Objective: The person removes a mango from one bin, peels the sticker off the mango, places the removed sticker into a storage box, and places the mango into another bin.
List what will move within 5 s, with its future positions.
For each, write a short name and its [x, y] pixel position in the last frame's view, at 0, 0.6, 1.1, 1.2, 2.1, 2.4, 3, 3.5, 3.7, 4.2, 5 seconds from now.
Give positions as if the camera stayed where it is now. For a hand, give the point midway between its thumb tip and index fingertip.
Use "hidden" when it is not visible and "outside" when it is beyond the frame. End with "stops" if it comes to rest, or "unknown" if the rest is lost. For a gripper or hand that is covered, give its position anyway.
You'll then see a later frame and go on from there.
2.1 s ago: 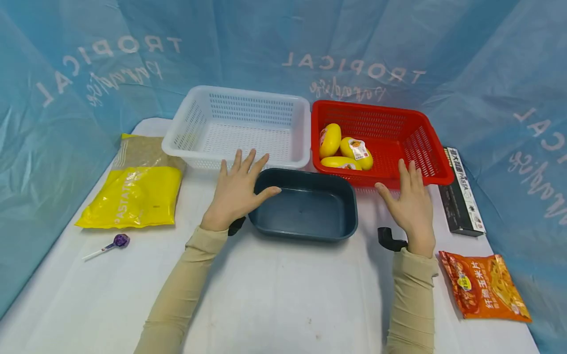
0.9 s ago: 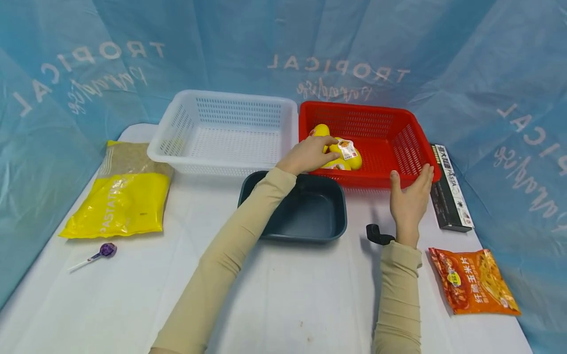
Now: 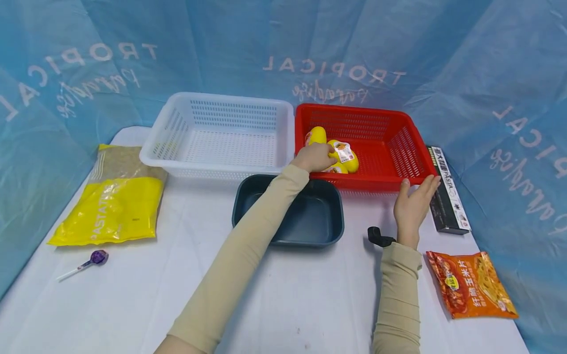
yellow mango: [331, 168] [331, 166] [333, 167] [334, 167] [334, 161] [339, 156] [335, 148] [325, 159] [322, 163] [311, 181] [284, 217]
white fruit sticker: [338, 170] [337, 169] [338, 169] [338, 170] [341, 164] [345, 160] [338, 152] [331, 161] [327, 166] [313, 185] [285, 222]
left hand: [329, 156] [330, 164] [330, 167] [331, 168] [338, 161] [340, 157] [333, 147] [325, 155] [322, 159] [310, 178] [282, 216]

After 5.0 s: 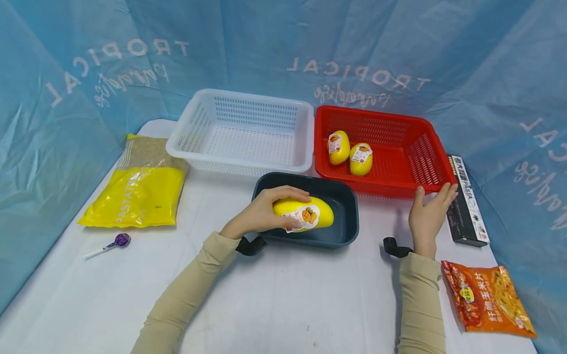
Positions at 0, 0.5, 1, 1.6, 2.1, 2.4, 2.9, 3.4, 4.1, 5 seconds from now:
yellow mango: [303, 213] [301, 243] [300, 271] [292, 275] [287, 272] [286, 273] stops
white fruit sticker: [303, 218] [301, 250] [300, 276] [292, 279] [286, 272] [288, 273] [291, 276] [283, 279] stops
left hand: [299, 212] [296, 244] [297, 270] [290, 273] [281, 269] [285, 265] [295, 264] [293, 263] [289, 274] [283, 278]
right hand: [428, 184] [415, 179] [363, 191] [314, 243] [286, 268] [283, 271] [285, 271] [284, 272] [282, 276] [283, 278]

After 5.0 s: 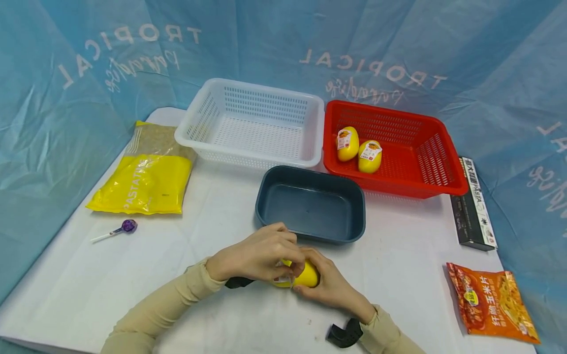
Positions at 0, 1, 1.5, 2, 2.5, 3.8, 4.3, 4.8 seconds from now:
white fruit sticker: [290, 273] [305, 207] [304, 183] [300, 183] hidden hidden [281, 195] [281, 195]
left hand: [289, 272] [298, 196] [293, 179] [292, 182] [292, 193] [300, 198] [308, 202] [303, 200]

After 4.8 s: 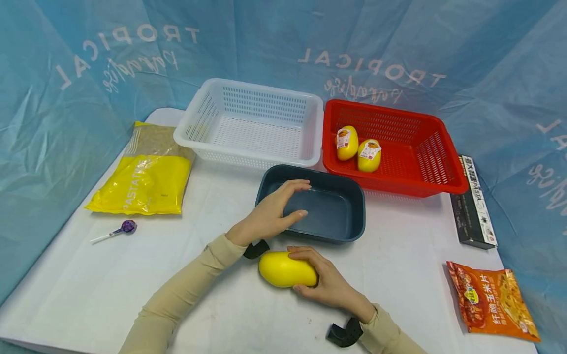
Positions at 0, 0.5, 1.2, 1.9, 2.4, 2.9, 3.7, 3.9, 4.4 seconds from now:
yellow mango: [288, 269] [288, 270] [287, 271] [286, 271] [280, 273] [278, 238] [287, 152] [287, 142] [283, 133]
left hand: [302, 200] [264, 163] [209, 143] [189, 140] unknown
right hand: [285, 270] [284, 269] [283, 267] [280, 268] [272, 271] [271, 237] [279, 152] [279, 143] [275, 134]

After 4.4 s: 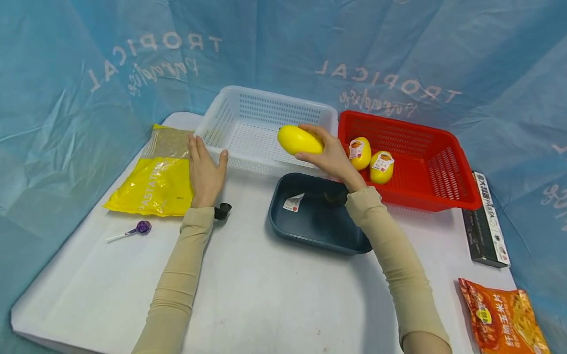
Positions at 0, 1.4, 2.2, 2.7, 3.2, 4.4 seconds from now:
yellow mango: [300, 142] [288, 158] stops
right hand: [292, 142] [277, 157] [279, 156] [290, 156] [303, 172] [330, 193]

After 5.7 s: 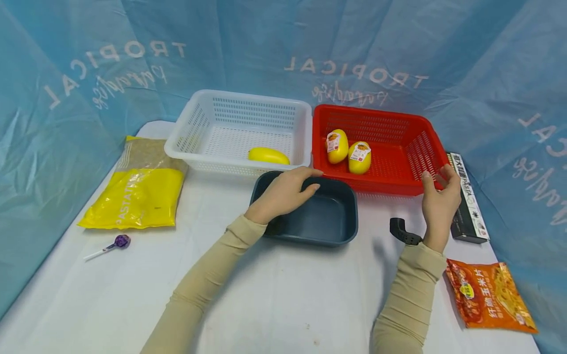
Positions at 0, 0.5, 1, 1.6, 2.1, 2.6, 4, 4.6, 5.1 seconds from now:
left hand: [313, 181] [333, 163] [337, 161] [353, 152] [360, 147] [366, 144] [364, 144] [361, 153] [362, 155]

